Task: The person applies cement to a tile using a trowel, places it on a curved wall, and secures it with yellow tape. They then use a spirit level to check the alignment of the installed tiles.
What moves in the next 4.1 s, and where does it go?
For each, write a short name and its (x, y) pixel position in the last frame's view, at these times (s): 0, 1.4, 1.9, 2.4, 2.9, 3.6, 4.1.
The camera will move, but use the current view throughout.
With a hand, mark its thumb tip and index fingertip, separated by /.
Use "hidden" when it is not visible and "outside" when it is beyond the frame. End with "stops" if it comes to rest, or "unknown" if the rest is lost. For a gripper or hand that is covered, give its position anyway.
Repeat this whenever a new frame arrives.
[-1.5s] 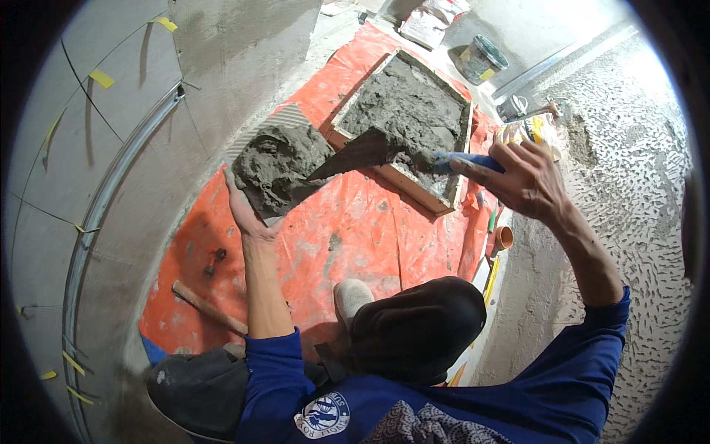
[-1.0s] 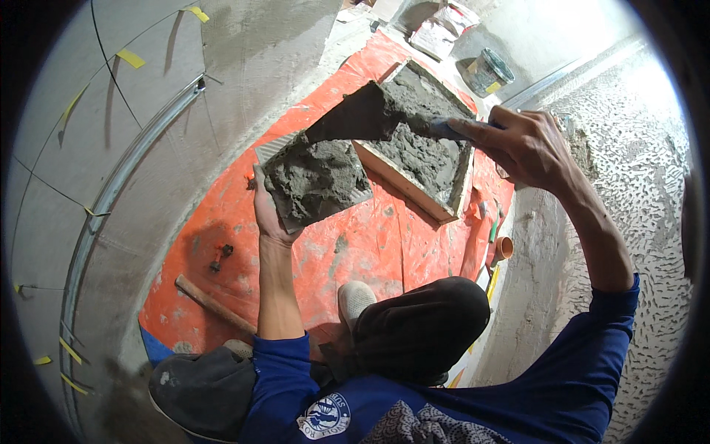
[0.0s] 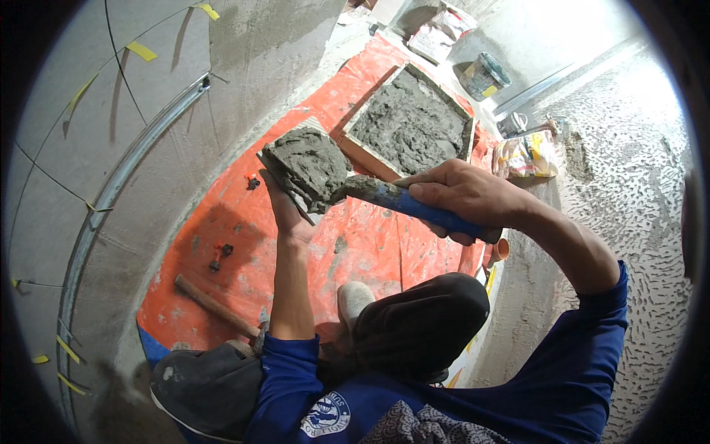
square ceramic tile with mortar backing: (306, 169) (309, 167) (311, 167) (307, 169) (306, 169) (322, 170) (289, 154)
blue-handled pointed trowel: (361, 189) (376, 187) (393, 170) (414, 128) (421, 146) (436, 139) (422, 159)
left hand: (258, 170)/(297, 147) (263, 163)/(304, 139) (263, 166)/(299, 142) (261, 162)/(298, 143) (260, 163)/(299, 144) (273, 161)/(321, 141) (239, 159)/(270, 132)
right hand: (420, 187)/(415, 208) (429, 199)/(410, 192) (443, 191)/(424, 171) (472, 162)/(460, 137) (483, 177)/(463, 158) (490, 166)/(475, 146) (477, 199)/(469, 174)

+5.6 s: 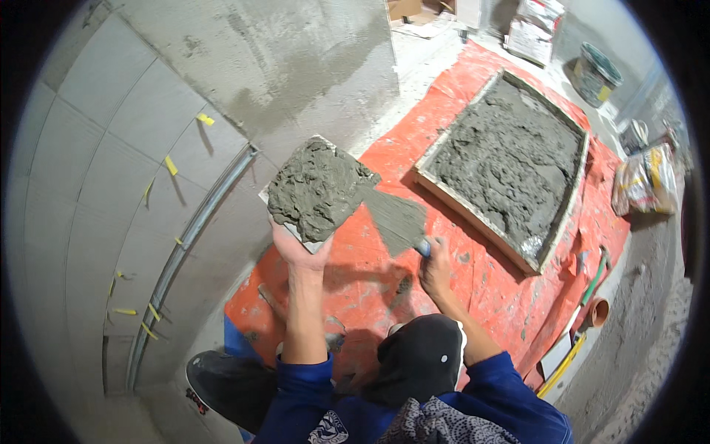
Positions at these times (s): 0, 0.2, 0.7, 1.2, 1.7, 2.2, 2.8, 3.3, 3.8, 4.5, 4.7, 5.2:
square ceramic tile with mortar backing: (318, 192) (288, 193) (265, 249) (168, 370) (157, 379) (158, 365) (145, 361) (132, 347) (127, 338) (122, 336) (120, 336) (118, 343)
blue-handled pointed trowel: (413, 236) (477, 222) (521, 221) stops
left hand: (277, 201)/(297, 175) (244, 205)/(264, 179) (221, 265)/(238, 237) (147, 393)/(148, 369) (147, 392)/(148, 378) (155, 381)/(156, 367) (141, 361)/(140, 354) (131, 346)/(136, 341) (133, 340)/(138, 335) (127, 345)/(137, 339) (124, 345)/(133, 340) (121, 346)/(117, 355)
right hand: (425, 248)/(428, 236) (476, 251)/(480, 237) (543, 235)/(546, 224) (226, 321)/(218, 314) (171, 365)/(167, 361) (167, 372)/(162, 357) (145, 369)/(146, 357) (123, 356)/(128, 349) (114, 342)/(119, 338) (113, 331)/(116, 326) (114, 330)/(118, 327) (131, 349)/(113, 334)

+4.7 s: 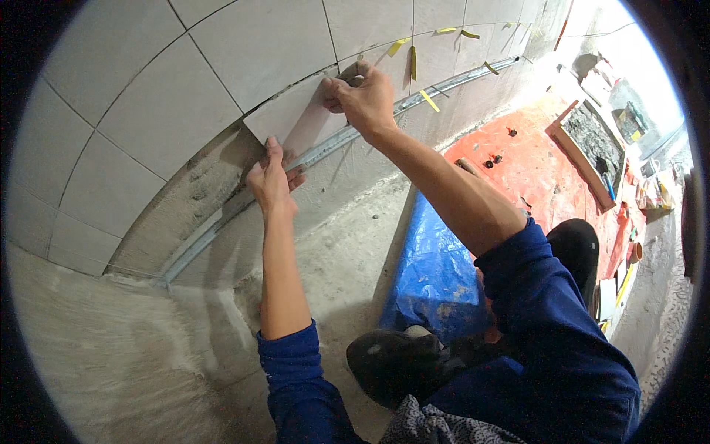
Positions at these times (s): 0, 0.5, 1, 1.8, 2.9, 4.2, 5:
left hand: (272, 140)/(279, 151) (273, 135)/(226, 161) (276, 127)/(232, 140) (249, 123)/(237, 141) (284, 142)/(252, 107) (277, 149)/(242, 132) (243, 125)/(231, 143)
right hand: (327, 81)/(335, 86) (320, 137)/(327, 83) (336, 139)/(341, 83) (333, 139)/(329, 87) (334, 141)/(322, 94) (338, 127)/(324, 86) (346, 75)/(341, 75)

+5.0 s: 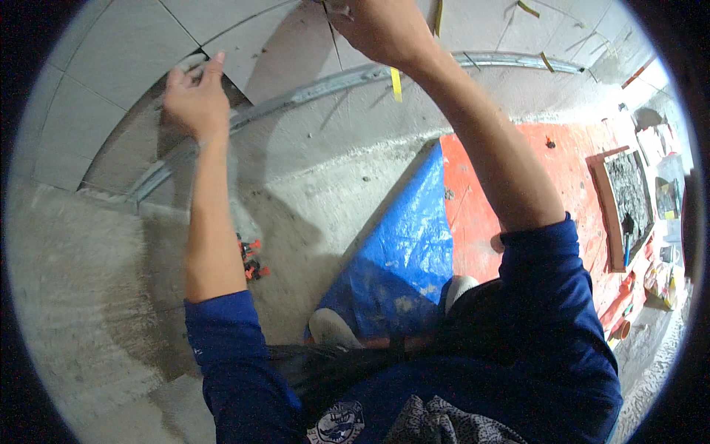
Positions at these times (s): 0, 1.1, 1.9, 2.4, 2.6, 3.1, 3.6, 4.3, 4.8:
left hand: (218, 54)/(204, 72) (221, 45)/(216, 51) (215, 44)/(212, 54) (216, 48)/(201, 58) (248, 71)/(206, 52) (271, 93)/(218, 53) unknown
right hand: (339, 9)/(337, 9) (297, 91)/(313, 88) (299, 82)/(308, 81) (297, 84)/(304, 81) (296, 88)/(302, 82) (310, 107)/(308, 99) (327, 123)/(319, 111) (332, 71)/(330, 21) (334, 66)/(329, 7)

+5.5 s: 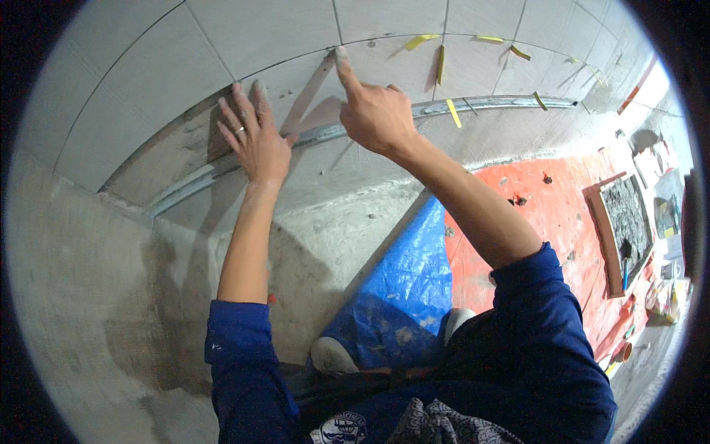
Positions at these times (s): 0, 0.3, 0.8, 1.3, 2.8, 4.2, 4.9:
left hand: (295, 131)/(256, 82) (297, 131)/(258, 86) (221, 88)/(209, 86) (258, 109)/(248, 114) (251, 106)/(241, 72) outside (546, 311)/(551, 301)
right hand: (353, 106)/(343, 56) (351, 109)/(342, 56) (344, 133)/(350, 131) (354, 173)/(357, 171) (350, 65)/(347, 56) (367, 129)/(371, 137) (355, 143)/(374, 133)

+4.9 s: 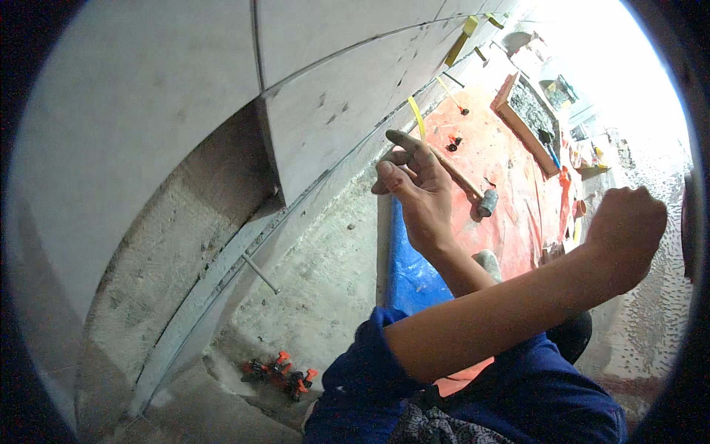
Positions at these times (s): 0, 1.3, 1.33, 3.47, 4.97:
left hand: (637, 244)/(636, 238) (481, 211)/(468, 215) (472, 216)/(460, 218) (501, 286)/(508, 268) (239, 187)/(218, 186)
right hand: (384, 161)/(388, 139) (532, 360)/(528, 363) (532, 366)/(527, 370) (588, 257)/(591, 242) (320, 200)/(312, 192)

